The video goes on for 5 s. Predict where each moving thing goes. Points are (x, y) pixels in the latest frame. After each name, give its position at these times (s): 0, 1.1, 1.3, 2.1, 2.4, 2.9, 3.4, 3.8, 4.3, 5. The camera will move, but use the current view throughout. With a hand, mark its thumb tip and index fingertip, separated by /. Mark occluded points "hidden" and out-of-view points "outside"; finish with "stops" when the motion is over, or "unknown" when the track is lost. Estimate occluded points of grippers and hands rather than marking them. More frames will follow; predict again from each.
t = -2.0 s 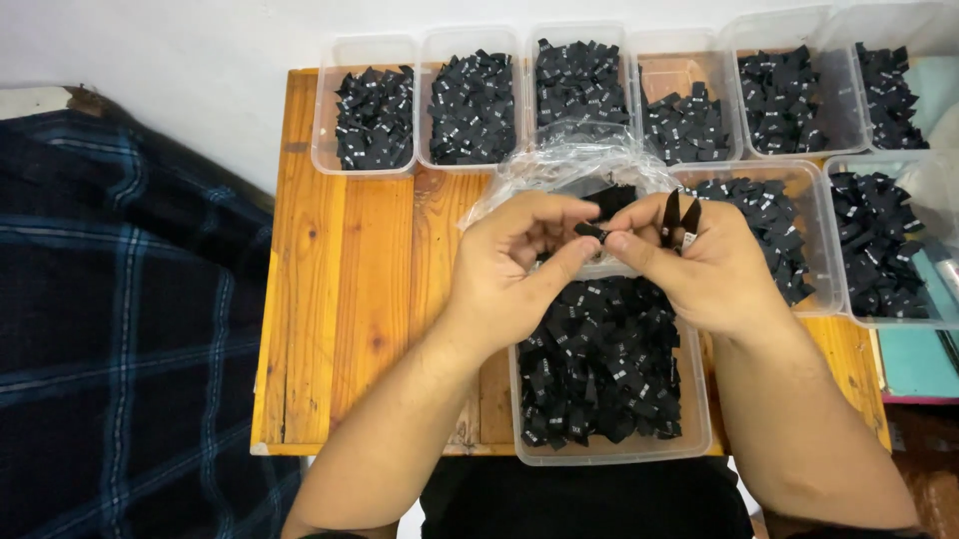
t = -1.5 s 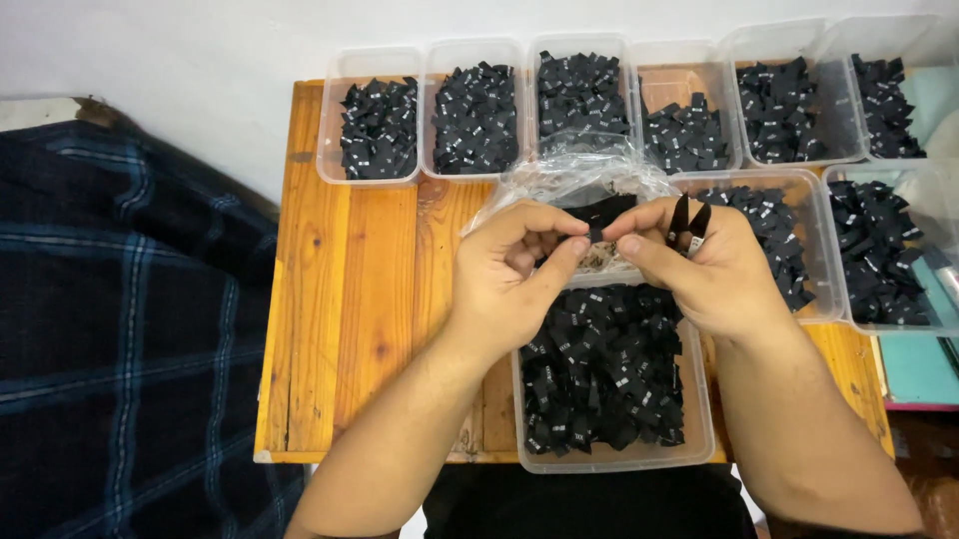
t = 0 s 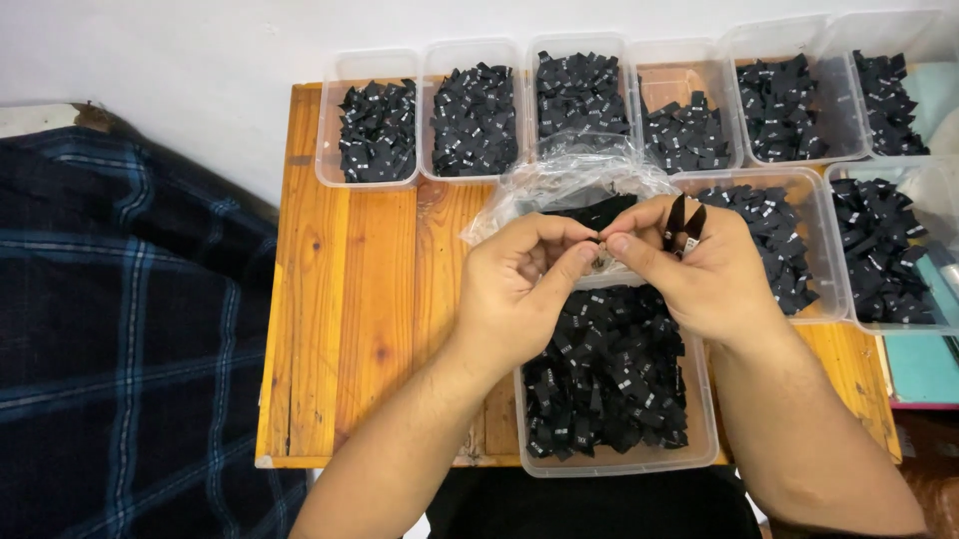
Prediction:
black thread snips: (683, 229) (640, 231) (639, 248) (632, 260) (635, 259) (633, 259) (629, 259) (630, 259) (633, 260) (645, 239)
left hand: (588, 243)/(590, 229) (568, 233)/(573, 227) (569, 232)/(575, 226) (577, 242)/(580, 235) (574, 243)/(577, 236) (578, 244)/(581, 237) (577, 245)/(579, 238) (576, 243)/(580, 241) (581, 250)/(587, 250) (582, 254)/(589, 242)
right hand: (611, 236)/(611, 230) (651, 219)/(609, 221) (612, 242)/(602, 227) (607, 262)/(606, 242) (611, 259)/(612, 237) (609, 260)/(611, 236) (606, 259)/(609, 237) (606, 259)/(607, 241) (609, 265)/(610, 260) (628, 239)/(623, 235)

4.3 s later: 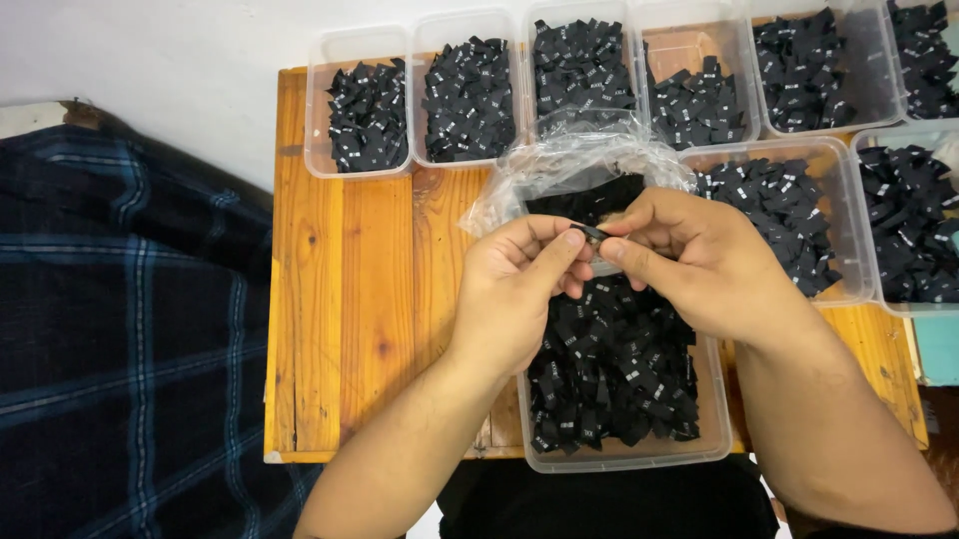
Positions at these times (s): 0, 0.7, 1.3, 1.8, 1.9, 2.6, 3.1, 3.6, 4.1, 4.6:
black thread snips: (635, 244) (648, 222) (660, 234) (661, 238) (659, 230) (677, 220) (683, 205) (670, 245) (676, 228) (687, 219)
left hand: (578, 236)/(585, 236) (579, 241)/(587, 228) (587, 260)/(593, 215) (585, 257)/(593, 216) (581, 254)/(583, 210) (572, 243)/(575, 212) (596, 251)/(587, 210) (586, 251)/(576, 205) (570, 244)/(563, 199) (577, 250)/(571, 199)
right hand: (610, 250)/(611, 244) (629, 223)/(625, 217) (626, 237)/(606, 216) (624, 240)/(595, 218) (620, 233)/(602, 231) (624, 220)/(626, 230) (625, 212)/(633, 225) (614, 255)/(599, 200) (627, 232)/(620, 229) (637, 228)/(617, 213)

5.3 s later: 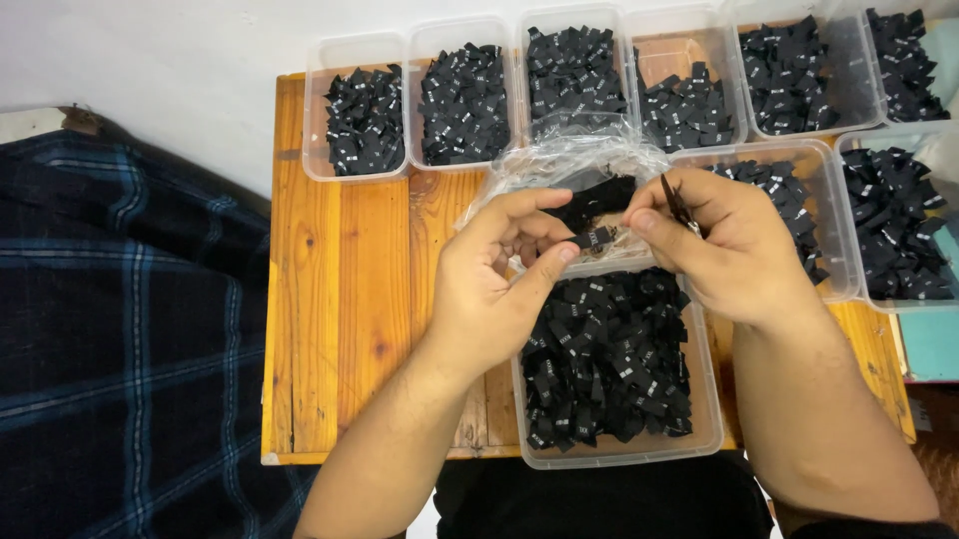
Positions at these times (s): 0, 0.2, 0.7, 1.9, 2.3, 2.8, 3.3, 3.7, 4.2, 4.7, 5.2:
black thread snips: (680, 210) (682, 208) (666, 233) (675, 216) (661, 222) (665, 220) (688, 200) (667, 221) (677, 216) (657, 232) (650, 252)
small black fabric label: (593, 238) (589, 236) (594, 251) (586, 232) (584, 229) (588, 237) (607, 222) (592, 235) (596, 237) (581, 240) (588, 247)
left hand: (571, 248)/(565, 198) (566, 245)/(562, 196) (576, 254)/(572, 200) (569, 244)/(555, 199) (569, 243)/(552, 198) (574, 247)/(563, 201) (562, 232)/(564, 190) (580, 244)/(580, 239) (578, 245)/(574, 251) (581, 249)/(576, 242) (580, 257)/(576, 252)
right hand: (634, 214)/(636, 231) (638, 209)/(642, 228) (631, 247)/(608, 243) (616, 225)/(620, 229) (609, 234)/(619, 244) (610, 231)/(611, 236) (631, 210)/(637, 227) (614, 229)/(619, 239) (620, 222)/(627, 238) (604, 239)/(601, 244) (601, 262)/(600, 255)

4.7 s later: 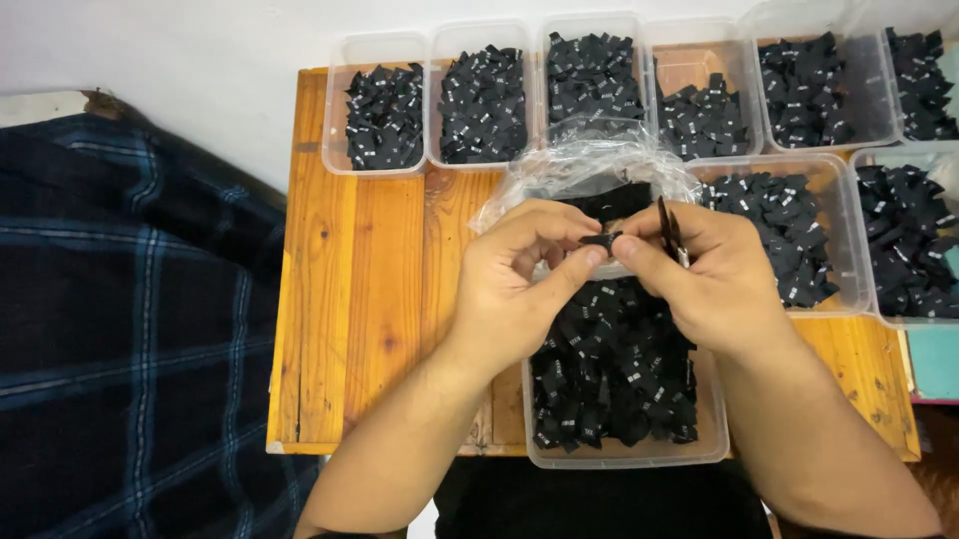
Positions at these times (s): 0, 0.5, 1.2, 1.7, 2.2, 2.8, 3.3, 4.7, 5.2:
black thread snips: (673, 237) (665, 256) (677, 249) (668, 261) (648, 273) (647, 273) (645, 282) (639, 291) (634, 290)
small black fabric label: (598, 241) (605, 248) (612, 252) (593, 246) (591, 255) (594, 262) (598, 267) (597, 278) (591, 279)
left hand: (599, 250)/(595, 242) (598, 257)/(594, 252) (607, 263)/(609, 245) (582, 247)/(590, 230) (583, 258)/(591, 238) (584, 264)/(590, 245) (591, 268)/(596, 249) (594, 272)/(596, 267) (592, 263)/(591, 275)
right hand: (620, 242)/(617, 247) (616, 264)/(615, 258) (625, 258)/(627, 261) (637, 268)/(626, 227) (619, 289)/(605, 250) (617, 291)/(610, 250) (621, 302)/(613, 264) (612, 313)/(611, 279) (610, 316)/(609, 277)

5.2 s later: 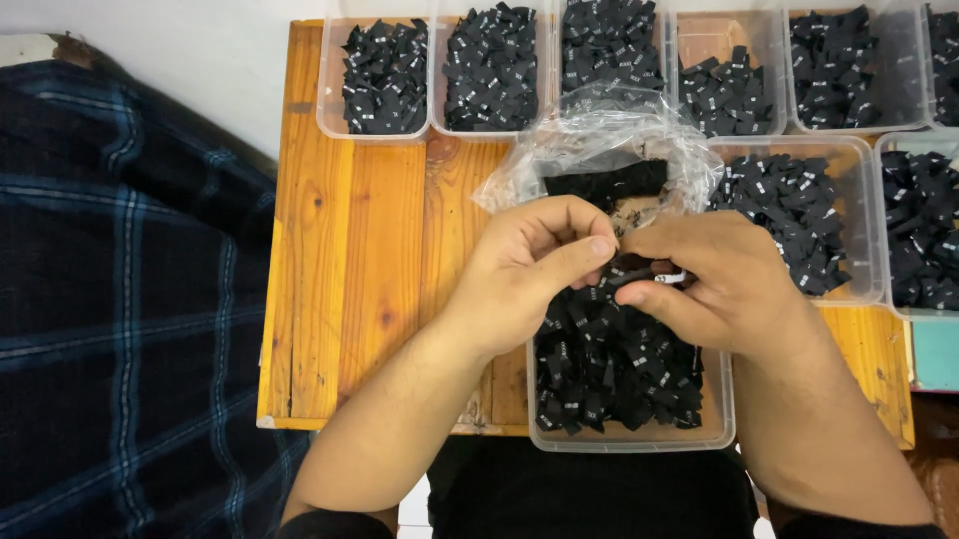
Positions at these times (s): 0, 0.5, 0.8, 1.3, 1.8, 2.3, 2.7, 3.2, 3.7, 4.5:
black thread snips: (650, 273) (651, 268) (651, 268) (651, 266) (651, 263) (659, 253) (664, 255) (664, 257) (662, 256) (652, 236)
small black fabric label: (611, 259) (613, 261) (614, 260) (613, 257) (611, 257) (614, 246) (620, 260) (623, 261) (624, 262) (614, 235)
left hand: (613, 242)/(611, 255) (613, 244)/(613, 261) (612, 243)/(613, 257) (610, 241)/(612, 254) (608, 238)/(610, 254) (606, 235)/(607, 246) (614, 248)/(615, 252) (617, 252)/(617, 260) (617, 254)/(620, 259) (607, 229)/(611, 232)
right hand: (625, 298)/(623, 258) (625, 286)/(622, 261) (623, 281)/(620, 260) (624, 289)/(621, 257) (620, 283)/(623, 252) (637, 268)/(631, 244) (632, 271)/(632, 246) (631, 273)/(633, 245) (628, 277)/(634, 246) (623, 251)/(620, 227)

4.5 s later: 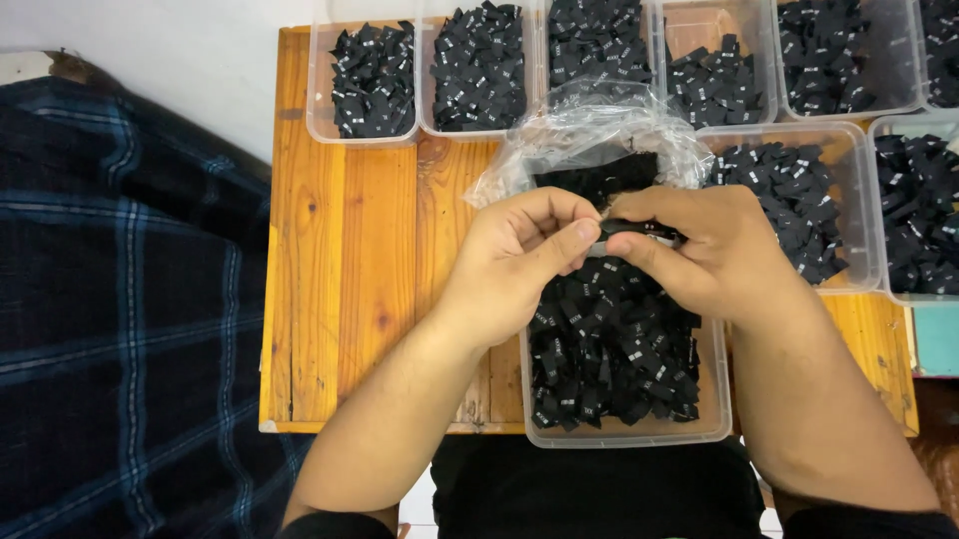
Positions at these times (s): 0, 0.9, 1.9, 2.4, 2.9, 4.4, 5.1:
black thread snips: (641, 231) (640, 223) (638, 221) (678, 212) (708, 176) (711, 133) (654, 188)
small black fabric label: (601, 231) (599, 223) (594, 220) (600, 211) (640, 196) hidden hidden
left hand: (593, 226)/(598, 228) (593, 221)/(600, 226) (587, 217)/(590, 232) (596, 227)/(596, 199) (579, 211)/(588, 196) (570, 207)/(580, 199) (576, 207)/(583, 174)
right hand: (612, 246)/(609, 222) (611, 238)/(613, 209) (608, 227)/(607, 208) (633, 214)/(626, 210) (660, 192)/(667, 209) (674, 124)/(645, 121) (643, 197)/(633, 124)

